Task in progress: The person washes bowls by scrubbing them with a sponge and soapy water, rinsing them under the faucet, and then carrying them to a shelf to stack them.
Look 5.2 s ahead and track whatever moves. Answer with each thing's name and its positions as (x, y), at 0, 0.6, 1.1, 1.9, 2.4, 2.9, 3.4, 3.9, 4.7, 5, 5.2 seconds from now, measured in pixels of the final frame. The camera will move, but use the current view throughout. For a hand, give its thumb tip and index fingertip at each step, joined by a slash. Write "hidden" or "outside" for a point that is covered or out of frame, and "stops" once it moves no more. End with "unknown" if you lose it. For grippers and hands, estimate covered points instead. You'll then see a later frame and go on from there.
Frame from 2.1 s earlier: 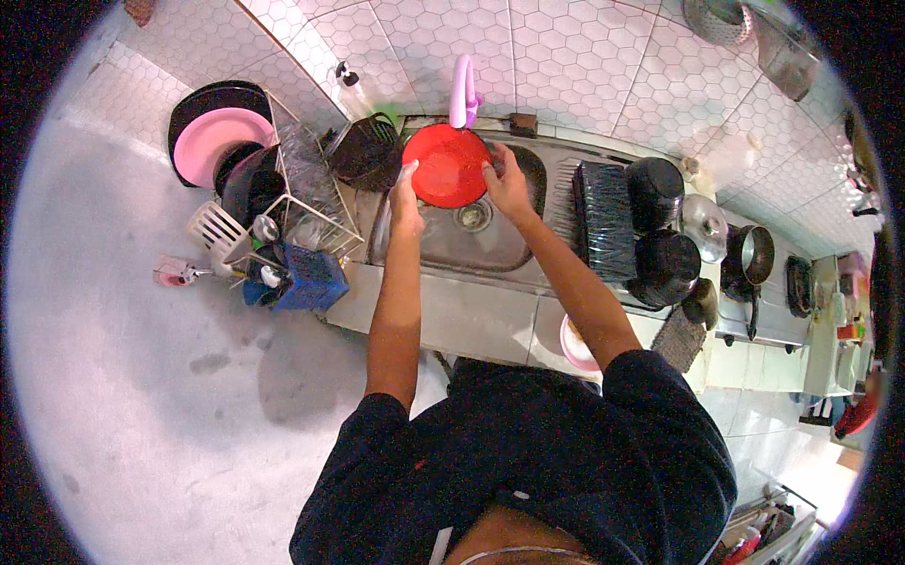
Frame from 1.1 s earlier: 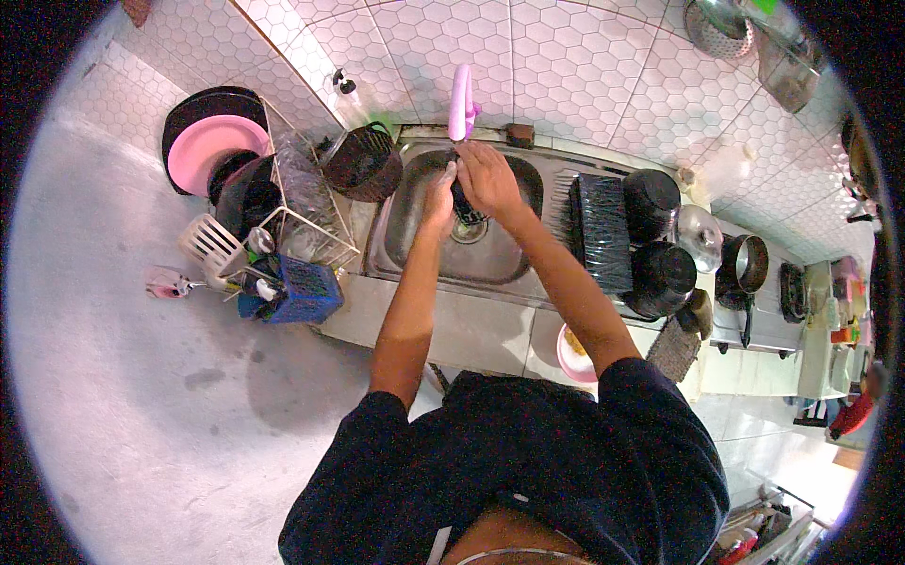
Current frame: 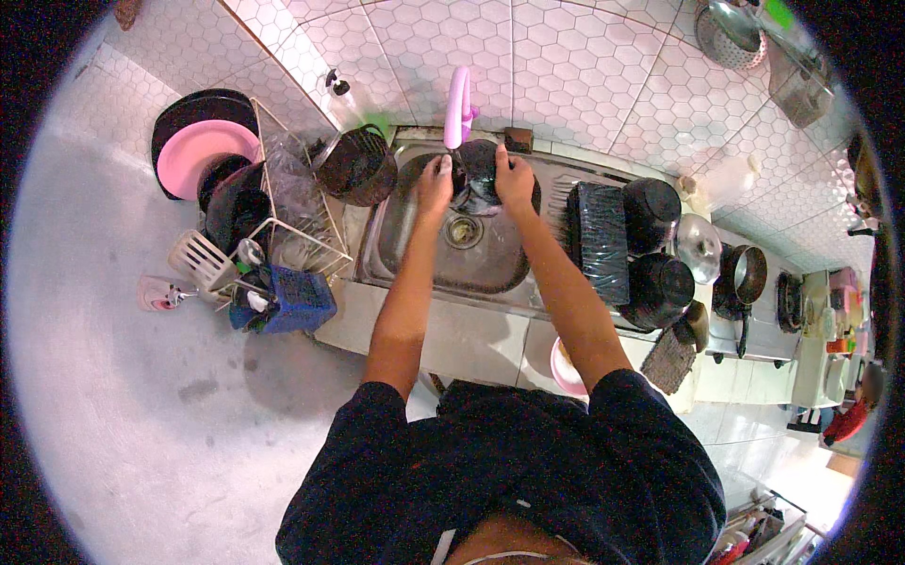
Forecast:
black bowl with red inside: (477, 177) (468, 189) (471, 184) (476, 182) (475, 177) (463, 180) (476, 184) (490, 196) (477, 195) (472, 185) (487, 175)
left hand: (439, 157)/(438, 159) (459, 146)/(459, 152) (448, 157)/(451, 161) (468, 152)/(457, 146) (456, 157)/(442, 152) (446, 175)/(425, 166) (450, 164)/(456, 166) (466, 164)/(468, 167) (449, 167)/(457, 161) (465, 201)/(477, 193) (461, 211)/(474, 202)
right hand: (497, 149)/(501, 164) (489, 168)/(492, 180) (492, 160)/(494, 173) (496, 154)/(496, 166) (502, 137)/(486, 150) (475, 146)/(481, 163) (488, 150)/(496, 175) (540, 179)/(533, 183) (510, 176)/(516, 180) (508, 172)/(495, 177) (502, 187)/(505, 180)

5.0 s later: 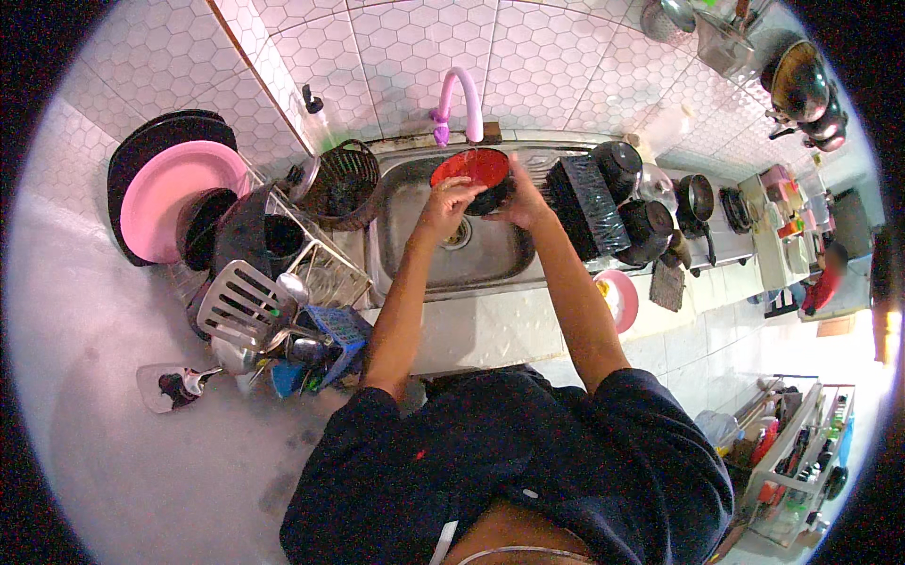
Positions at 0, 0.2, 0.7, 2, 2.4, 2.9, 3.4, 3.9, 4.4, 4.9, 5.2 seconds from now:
black bowl with red inside: (472, 179) (485, 167) (468, 198) (496, 168) (458, 181) (450, 189) (475, 186) (480, 181) (458, 221) (423, 230) (449, 225)
left hand: (469, 196)/(479, 186) (470, 205)/(479, 194) (426, 185)/(428, 187) (475, 181)/(473, 185) (399, 169)/(414, 161) (410, 181)/(431, 186) (427, 173)/(448, 172) (491, 159)/(479, 166) (448, 187)/(435, 201) (378, 234)/(385, 230) (398, 236)/(407, 232)
right hand: (507, 159)/(487, 168) (501, 175)/(498, 169) (501, 180)/(494, 189) (532, 180)/(536, 161) (498, 176)/(498, 157) (470, 207)/(485, 178) (524, 168)/(503, 171) (539, 183)/(548, 179) (455, 134)/(456, 130) (437, 143)/(440, 135) (489, 206)/(478, 209)

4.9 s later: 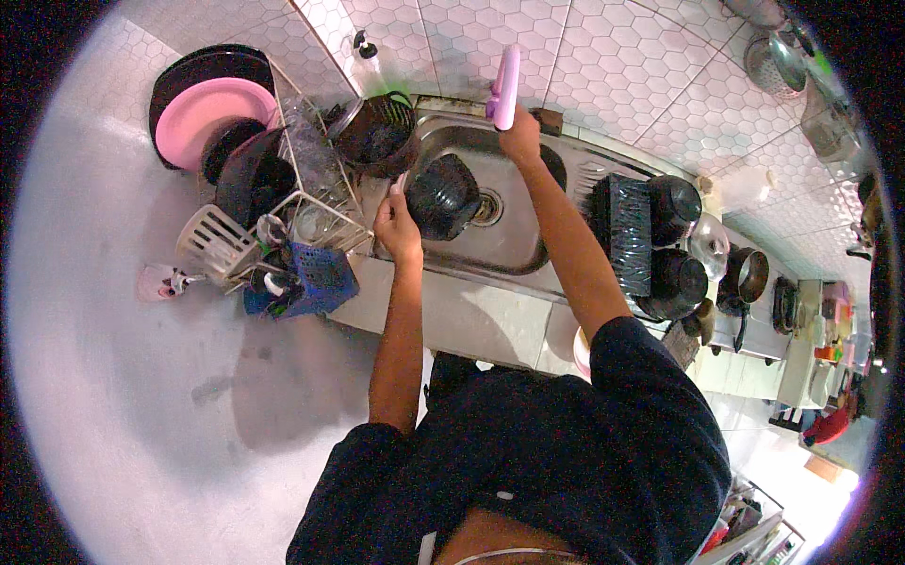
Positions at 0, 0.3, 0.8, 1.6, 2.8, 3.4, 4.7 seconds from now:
black bowl with red inside: (443, 198) (476, 201) (530, 193) (514, 226) (710, 474) (744, 500) (786, 503)
left hand: (395, 189)/(407, 186) (421, 195)/(436, 193) (429, 198)/(450, 196) (453, 202)/(472, 202) (718, 455)/(711, 450) (767, 468)/(757, 470) (796, 491)/(798, 485)
right hand: (495, 116)/(502, 109) (519, 197)/(514, 195) (579, 209)/(558, 200) (523, 272)/(563, 240) (682, 507)/(704, 522) (726, 502)/(736, 531) (777, 509)/(775, 526)

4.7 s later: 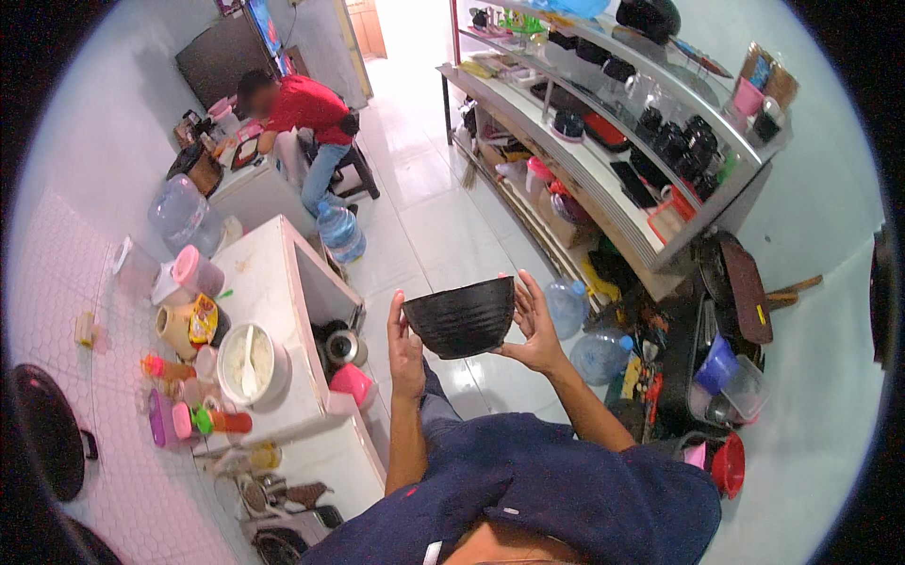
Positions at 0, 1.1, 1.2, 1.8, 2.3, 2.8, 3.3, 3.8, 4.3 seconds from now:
black bowl with red inside: (460, 318) (431, 114) (431, 100) (501, 94) (543, 72) (600, 56) (622, 66) (626, 68) (634, 77)
left hand: (416, 329)/(399, 295) (400, 134)/(403, 96) (404, 115)/(404, 85) (471, 107)/(487, 81) (524, 85)/(529, 58) (592, 53)/(595, 48) (619, 59)/(613, 57) (616, 69)/(619, 67) (616, 77)/(619, 75)
right hand: (491, 353)/(521, 272) (428, 134)/(474, 114) (429, 122)/(472, 104) (483, 115)/(527, 101) (532, 90)/(566, 81) (605, 52)/(616, 66) (631, 65)/(645, 76) (633, 74)/(640, 80) (655, 95)/(653, 93)

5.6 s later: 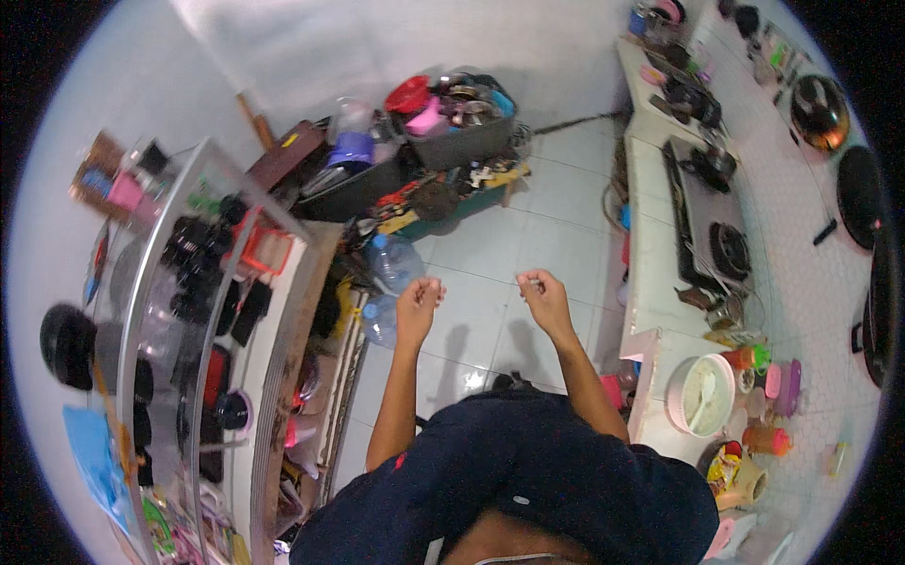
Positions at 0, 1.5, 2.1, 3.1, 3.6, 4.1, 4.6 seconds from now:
left hand: (434, 284)/(439, 287) (616, 65)/(616, 68) (631, 58)/(631, 61) (687, 77)/(696, 80) (674, 102)/(701, 112) (680, 98)/(704, 110) (704, 117)/(698, 126)
right hand: (520, 279)/(522, 282) (635, 86)/(636, 89) (644, 68)/(644, 72) (675, 97)/(705, 109) (675, 103)/(704, 117) (681, 97)/(706, 108) (706, 119)/(701, 138)

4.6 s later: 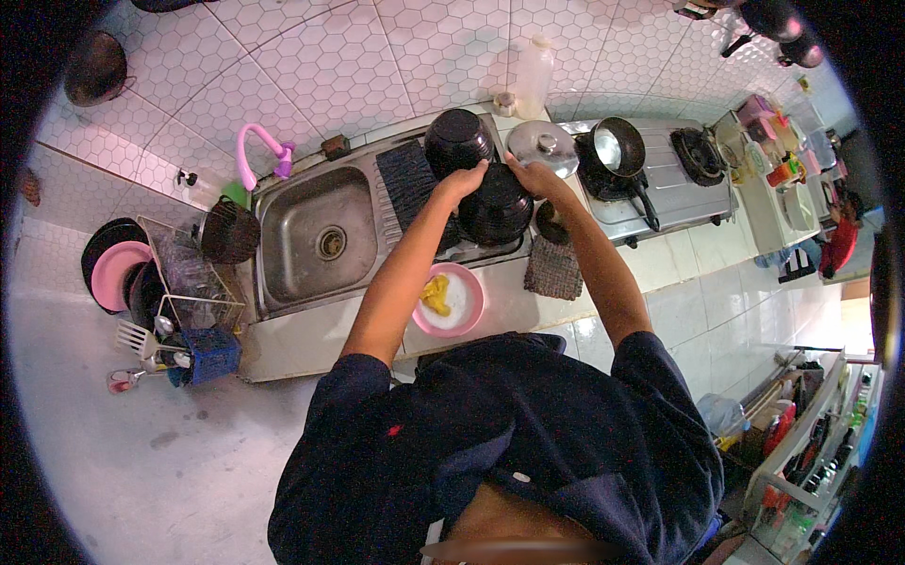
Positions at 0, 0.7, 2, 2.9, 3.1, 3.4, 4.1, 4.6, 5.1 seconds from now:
black ribbed bowl: (495, 202) (494, 197) (359, 253) (354, 273) (357, 274) (365, 275) (290, 245) (271, 255) (277, 240)
yellow sponge: (436, 295) (436, 295) (434, 298) (464, 274) (471, 282) (480, 284) (363, 258) (255, 235) (262, 203)
left hand: (486, 161)/(473, 174) (499, 154)/(470, 168) (327, 261)/(342, 239) (326, 254)/(347, 246) (331, 257)/(348, 248) (342, 257)/(358, 248) (267, 229)/(295, 233) (251, 231)/(270, 243) (249, 229)/(261, 246)
right hand: (504, 158)/(523, 172) (505, 145)/(510, 166) (436, 285)/(436, 278) (476, 268)/(463, 260) (474, 270)/(471, 266) (485, 272)/(488, 267) (261, 237)/(265, 226) (258, 242)/(255, 225) (260, 204)/(265, 189)

